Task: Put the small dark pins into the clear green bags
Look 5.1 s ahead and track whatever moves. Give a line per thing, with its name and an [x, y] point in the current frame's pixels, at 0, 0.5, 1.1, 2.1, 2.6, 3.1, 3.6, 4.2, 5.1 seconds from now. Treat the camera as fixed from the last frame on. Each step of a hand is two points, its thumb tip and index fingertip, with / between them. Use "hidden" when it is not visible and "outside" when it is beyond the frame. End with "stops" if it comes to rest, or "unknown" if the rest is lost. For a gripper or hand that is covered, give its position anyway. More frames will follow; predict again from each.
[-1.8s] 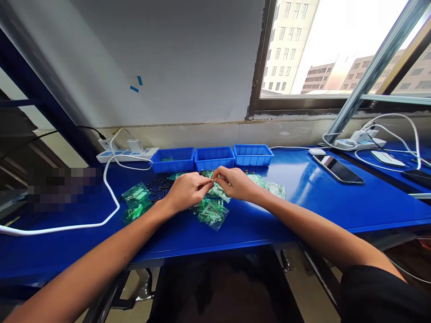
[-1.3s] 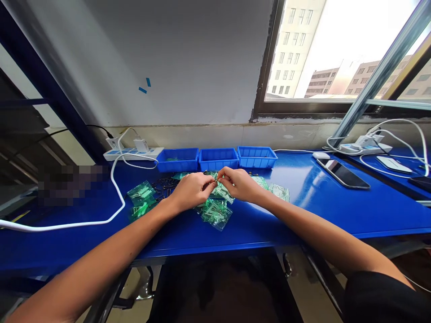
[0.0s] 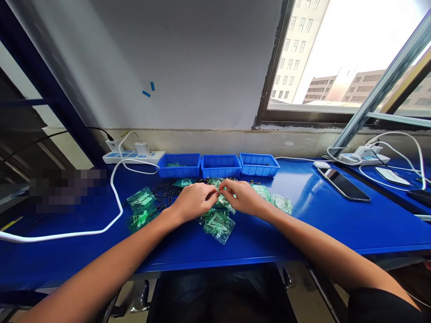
left hand: [217, 194]/[210, 203] [217, 190]/[213, 200] [221, 192]/[219, 195] [216, 194]/[215, 198] stops
right hand: [220, 192]/[218, 192] [222, 189]/[219, 189] [221, 190]/[219, 188] [219, 193]/[219, 194] [220, 193]/[219, 195] [221, 194]/[221, 195] [223, 195]/[223, 198] [226, 228]/[228, 226] [282, 257]/[273, 234]

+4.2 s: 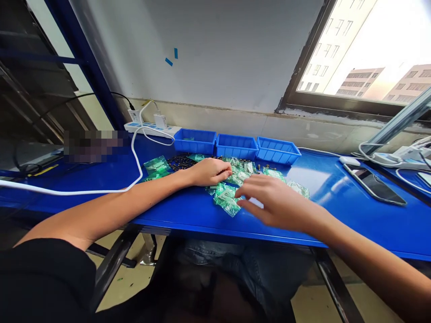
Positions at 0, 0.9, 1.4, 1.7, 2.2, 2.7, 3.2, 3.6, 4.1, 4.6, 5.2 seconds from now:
left hand: [230, 173]/[226, 177] [230, 175]/[225, 179] [230, 176]/[225, 179] [229, 175]/[226, 178] [227, 171]/[224, 174] [229, 172]/[227, 167] [230, 175]/[226, 176] stops
right hand: [238, 200]/[239, 201] [294, 238]/[285, 217] [266, 246]/[255, 225] unknown

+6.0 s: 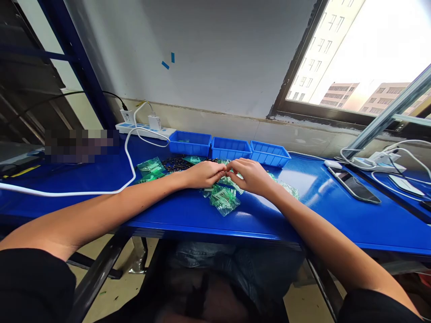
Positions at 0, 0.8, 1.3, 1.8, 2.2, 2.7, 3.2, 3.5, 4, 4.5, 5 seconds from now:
left hand: [226, 175]/[219, 180] [225, 175]/[220, 182] [224, 175]/[218, 182] [222, 175]/[218, 180] [227, 172]/[221, 179] [225, 176]/[223, 175] stops

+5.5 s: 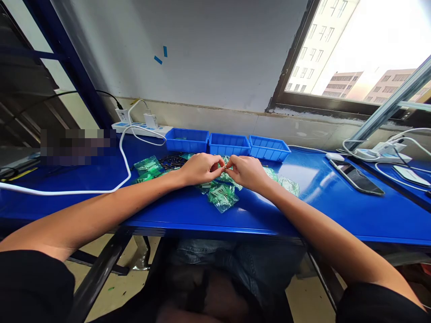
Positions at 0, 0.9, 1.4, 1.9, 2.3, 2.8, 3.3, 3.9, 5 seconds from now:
small dark pin: [224, 168] [225, 168] [226, 172] [225, 173] [224, 170] [225, 170] [226, 171] [226, 171] [233, 158]
left hand: [223, 170]/[222, 171] [223, 170]/[222, 168] [223, 173]/[223, 170] [223, 174]/[223, 172] [221, 172]/[221, 168] [222, 170]/[222, 169] [222, 168]/[222, 169] [223, 170]/[224, 168] [206, 155]/[207, 156]
right hand: [226, 170]/[227, 168] [228, 170]/[228, 167] [229, 173]/[230, 172] [229, 175]/[230, 175] [228, 172]/[228, 168] [226, 173]/[228, 171] [225, 175]/[232, 173] [225, 175]/[234, 174] [237, 159]/[233, 160]

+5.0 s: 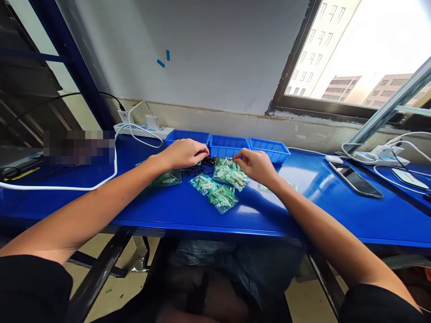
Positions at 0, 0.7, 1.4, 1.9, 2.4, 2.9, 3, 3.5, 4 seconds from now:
small dark pin: [233, 160] [270, 143] [271, 146] hidden hidden hidden hidden hidden hidden
left hand: [206, 156]/[207, 157] [207, 165]/[211, 165] [211, 166]/[213, 163] [209, 167]/[210, 166] [208, 167]/[212, 168] [219, 171]/[220, 166] [218, 170]/[220, 166] [219, 171]/[223, 166] [222, 171]/[226, 164]
right hand: [237, 160]/[234, 161] [271, 145]/[269, 147] [272, 147]/[270, 149] [266, 146]/[266, 147] [233, 165]/[231, 162] [226, 171]/[223, 168] [225, 170]/[224, 170] stops

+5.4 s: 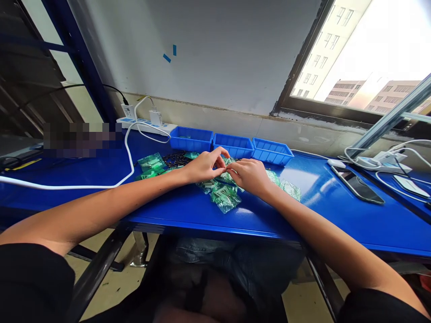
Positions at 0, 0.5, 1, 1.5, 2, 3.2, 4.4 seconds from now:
right hand: [229, 170]/[229, 173] [228, 168]/[231, 172] [231, 167]/[229, 168] [231, 167]/[228, 166] [231, 167]/[229, 167] [230, 169]/[229, 168] [231, 166]/[229, 164]

